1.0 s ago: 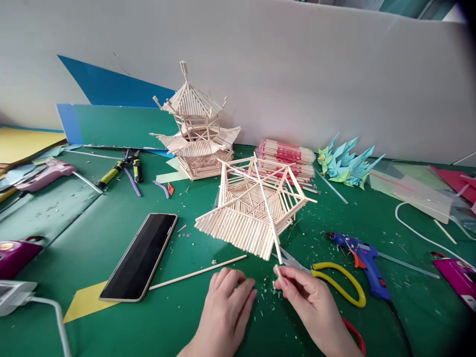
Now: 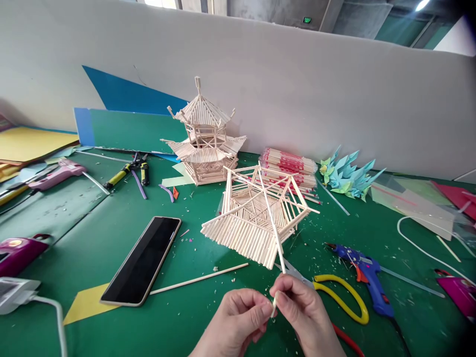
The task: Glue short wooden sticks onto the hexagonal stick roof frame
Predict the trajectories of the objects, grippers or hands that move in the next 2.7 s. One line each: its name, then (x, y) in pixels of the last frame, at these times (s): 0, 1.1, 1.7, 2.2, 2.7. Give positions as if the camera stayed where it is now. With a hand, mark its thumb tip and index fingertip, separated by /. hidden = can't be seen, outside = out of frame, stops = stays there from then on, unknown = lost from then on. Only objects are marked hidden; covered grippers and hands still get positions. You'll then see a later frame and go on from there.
blue hot glue gun: (367, 271) (363, 267) (365, 268) (357, 218) (325, 205)
very short wooden stick: (274, 303) (248, 286) (248, 277) (188, 209) (206, 215)
left hand: (274, 303)/(271, 317) (251, 284)/(249, 294) (249, 281)/(248, 292) (194, 207)/(195, 212) (213, 215)/(212, 219)
right hand: (278, 293)/(275, 303) (366, 277)/(376, 276) (368, 280)/(372, 282) (345, 234)/(343, 229) (317, 215)/(317, 211)

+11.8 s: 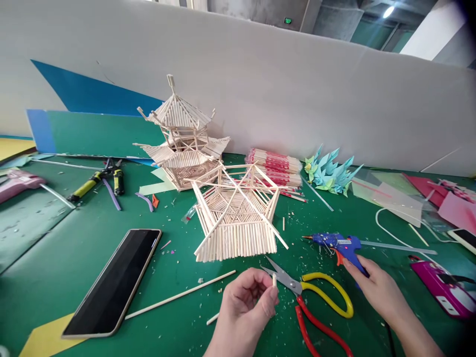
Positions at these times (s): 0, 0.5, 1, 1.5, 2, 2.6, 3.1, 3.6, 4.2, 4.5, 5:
very short wooden stick: (274, 282) (282, 277) (281, 271) (279, 249) (277, 245) stops
left hand: (280, 285)/(274, 294) (287, 282)/(282, 288) (278, 278)/(277, 278) (268, 257)/(266, 259) (267, 250)/(261, 270) (267, 250)/(261, 266) (267, 251)/(262, 259) (267, 250)/(262, 258) (268, 249)/(263, 257) (266, 254)/(262, 261) (236, 325)/(241, 336)
right hand: (344, 259)/(344, 261) (285, 297)/(283, 311) (283, 280)/(281, 293) (281, 260)/(284, 274) (279, 254)/(287, 270) (278, 252)/(281, 266) (277, 250)/(282, 266) (278, 250)/(280, 256) (278, 250)/(278, 255) (290, 251)/(284, 256) (327, 277)/(328, 270)

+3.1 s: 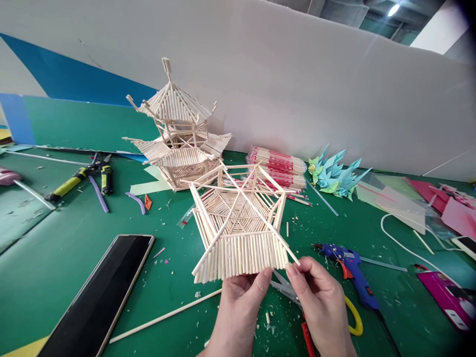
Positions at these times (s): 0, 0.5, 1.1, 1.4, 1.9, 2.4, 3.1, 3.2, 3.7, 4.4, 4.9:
medium-short wooden stick: (207, 343) (207, 343) (207, 343) (207, 343) (207, 343) (230, 332) (284, 327) (296, 317) (297, 287) (296, 280) (296, 277)
left hand: (278, 270)/(272, 280) (277, 268)/(272, 278) (280, 268)/(273, 278) (277, 274)/(271, 281) (239, 355)/outside (225, 322)/(226, 330) (288, 342)/(276, 354) (296, 329)/(286, 345) (309, 311)/(309, 334) (305, 294)/(307, 316) (309, 285)/(305, 305)
right hand: (288, 267)/(293, 285) (290, 268)/(290, 273) (289, 267)/(287, 271) (303, 269)/(295, 272) (341, 295)/(340, 286) (297, 326)/(293, 316) (283, 337)/(275, 339) (291, 321)/(289, 336) (301, 296)/(299, 317) (304, 277)/(299, 278) (306, 271)/(295, 262)

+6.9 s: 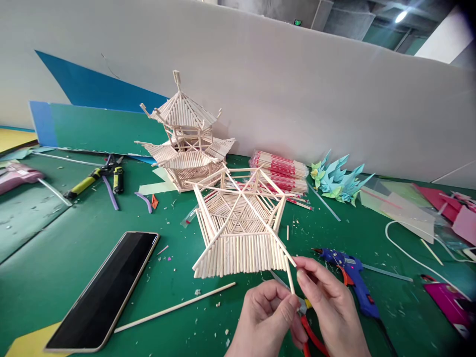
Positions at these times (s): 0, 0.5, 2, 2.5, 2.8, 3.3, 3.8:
left hand: (299, 293)/(297, 311) (302, 292)/(296, 308) (299, 280)/(293, 303) (296, 278)/(292, 302) (295, 276)/(292, 299) (295, 276)/(295, 298) (291, 270)/(298, 294)
right hand: (302, 275)/(293, 264) (300, 275)/(292, 263) (299, 277)/(292, 265) (292, 273)/(288, 278) (291, 272)/(287, 282) stops

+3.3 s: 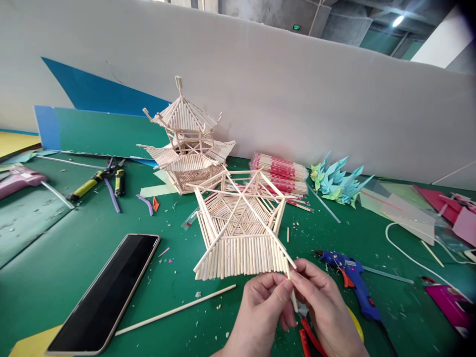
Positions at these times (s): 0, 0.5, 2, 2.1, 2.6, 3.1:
red and yellow handled scissors: (305, 312) (305, 312) (312, 316) (318, 321) outside outside
medium-short wooden stick: (292, 286) (292, 286) (240, 326) (237, 325) (245, 318) (251, 315)
left hand: (295, 277)/(296, 299) (292, 271)/(298, 296) (245, 330)/(244, 338) (241, 329)/(238, 341) (246, 326)/(245, 331) (253, 326)/(252, 333)
right hand: (291, 272)/(289, 283) (291, 271)/(289, 280) (333, 321)/(328, 312) (341, 332)/(333, 317) outside/(311, 348) outside/(295, 338)

